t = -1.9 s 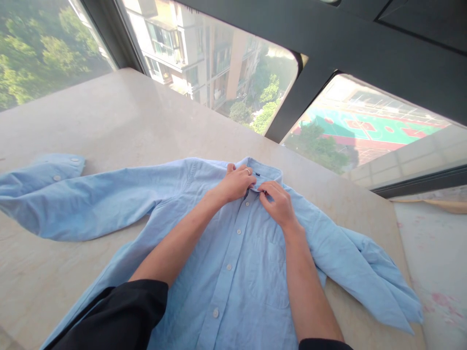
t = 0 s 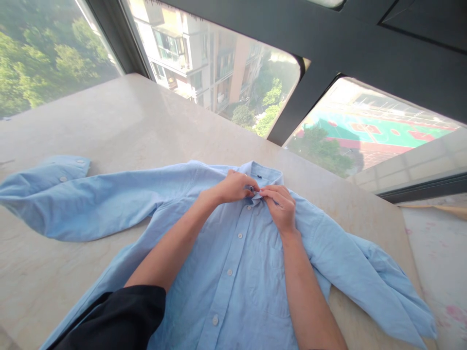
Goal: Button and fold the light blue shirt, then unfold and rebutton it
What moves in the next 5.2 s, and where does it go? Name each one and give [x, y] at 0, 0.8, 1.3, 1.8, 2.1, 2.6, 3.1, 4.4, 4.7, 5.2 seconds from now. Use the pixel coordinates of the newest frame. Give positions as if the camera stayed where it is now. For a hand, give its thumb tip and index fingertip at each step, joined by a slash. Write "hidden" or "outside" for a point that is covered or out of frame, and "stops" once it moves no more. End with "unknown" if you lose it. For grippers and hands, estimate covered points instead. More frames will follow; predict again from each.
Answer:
left hand: [251, 194]/[258, 195] [247, 192]/[255, 198] [243, 187]/[256, 192] [256, 192]/[259, 193] stops
right hand: [265, 193]/[258, 196] [271, 192]/[270, 195] [276, 201]/[269, 202] [269, 196]/[263, 199] [265, 196]/[260, 200] [262, 195]/[258, 195] [264, 196]/[257, 197] [258, 195]/[254, 199] [258, 195]/[255, 197] [259, 195]/[254, 192]

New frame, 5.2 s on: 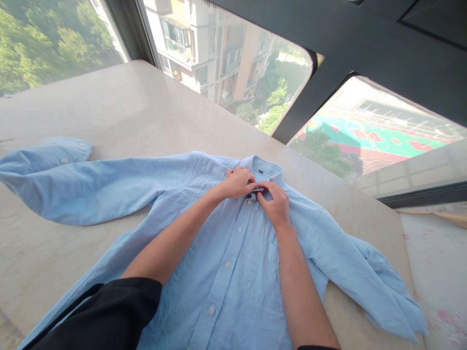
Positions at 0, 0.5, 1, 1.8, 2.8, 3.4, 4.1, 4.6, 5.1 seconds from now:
left hand: [256, 184]/[254, 190] [253, 194]/[256, 190] [256, 192]/[262, 192] [256, 190]/[260, 193] [255, 191]/[258, 193] [253, 192]/[256, 195] [252, 193]/[255, 196] [253, 189]/[255, 191] [252, 184]/[255, 186]
right hand: [261, 191]/[257, 187] [261, 192]/[257, 187] [261, 192]/[259, 181] [262, 190]/[259, 182] [259, 192]/[256, 183] [261, 191]/[258, 186] [264, 192]/[259, 187] [266, 189]/[266, 191] [254, 189]/[253, 189]

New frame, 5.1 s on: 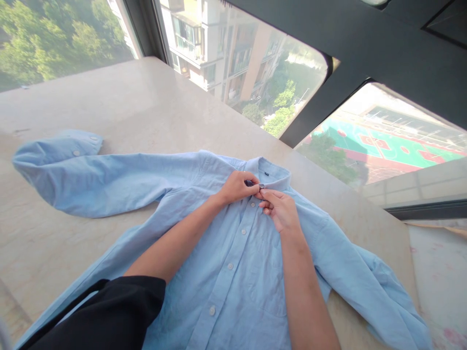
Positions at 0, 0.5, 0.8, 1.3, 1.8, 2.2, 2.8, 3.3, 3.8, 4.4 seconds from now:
left hand: [258, 187]/[260, 188] [259, 188]/[262, 189] [260, 187]/[261, 189] [260, 184]/[261, 189] [258, 185]/[264, 186] [255, 182]/[266, 183] [248, 179]/[260, 180] [250, 176]/[255, 178] [252, 172]/[260, 159] [248, 172]/[257, 166]
right hand: [260, 191]/[259, 192] [261, 185]/[261, 190] [261, 186]/[263, 190] [261, 189]/[261, 191] [260, 189]/[259, 193] [270, 186]/[267, 187] [272, 183]/[268, 185] [275, 183]/[275, 187] [279, 183]/[288, 171] [282, 186]/[285, 178]

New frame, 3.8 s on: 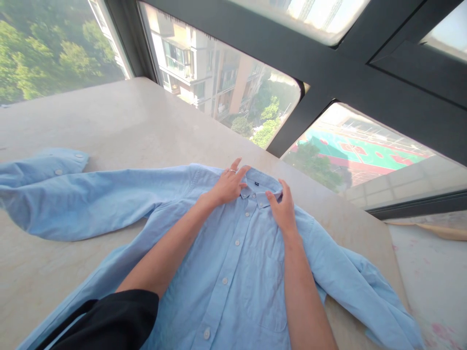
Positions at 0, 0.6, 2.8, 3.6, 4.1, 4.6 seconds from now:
light blue shirt: [229, 267] [231, 262] hidden [204, 294] [211, 281] [215, 274]
right hand: [269, 192]/[277, 180] [272, 195]/[275, 187] [229, 225]/[232, 211] stops

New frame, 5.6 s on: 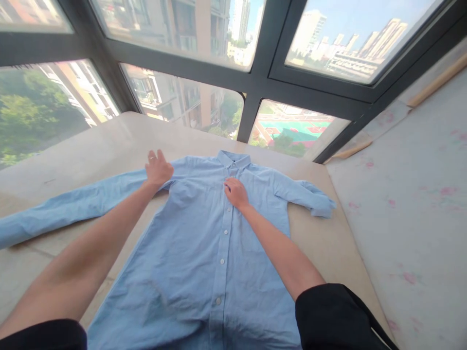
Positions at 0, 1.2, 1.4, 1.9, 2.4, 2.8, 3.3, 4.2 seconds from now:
light blue shirt: [217, 228] [216, 226] [220, 229] [219, 228] [220, 228] [229, 238] [225, 236] [225, 235]
left hand: [169, 161]/[159, 150] [233, 194]/[225, 182] stops
right hand: [227, 187]/[222, 185] [325, 203]/[319, 199] [348, 184]/[343, 180] [342, 187]/[350, 191] [310, 289]/[292, 247] [419, 273]/[418, 262] [414, 348]/[393, 332] [352, 295]/[350, 269]

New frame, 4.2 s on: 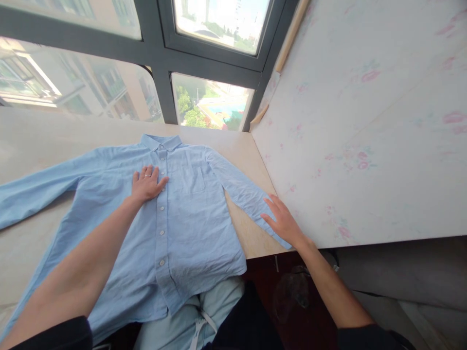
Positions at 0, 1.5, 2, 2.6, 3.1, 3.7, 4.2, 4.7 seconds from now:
light blue shirt: [161, 212] [162, 218] [154, 213] [159, 216] [160, 229] [160, 225] [166, 225] [165, 228]
left hand: [166, 177]/[157, 168] [197, 212]/[186, 199] [194, 212]/[185, 200] [182, 192]/[184, 182] [173, 203]/[165, 196] [89, 163]/[88, 155] [108, 247]/[106, 246] [145, 188]/[142, 185]
right hand: [262, 214]/[262, 199] [270, 215]/[272, 208] [261, 190]/[259, 193] [206, 167]/[203, 160] [184, 193]/[181, 184] [185, 186]/[177, 177] [200, 186]/[195, 178] [221, 175]/[218, 179]

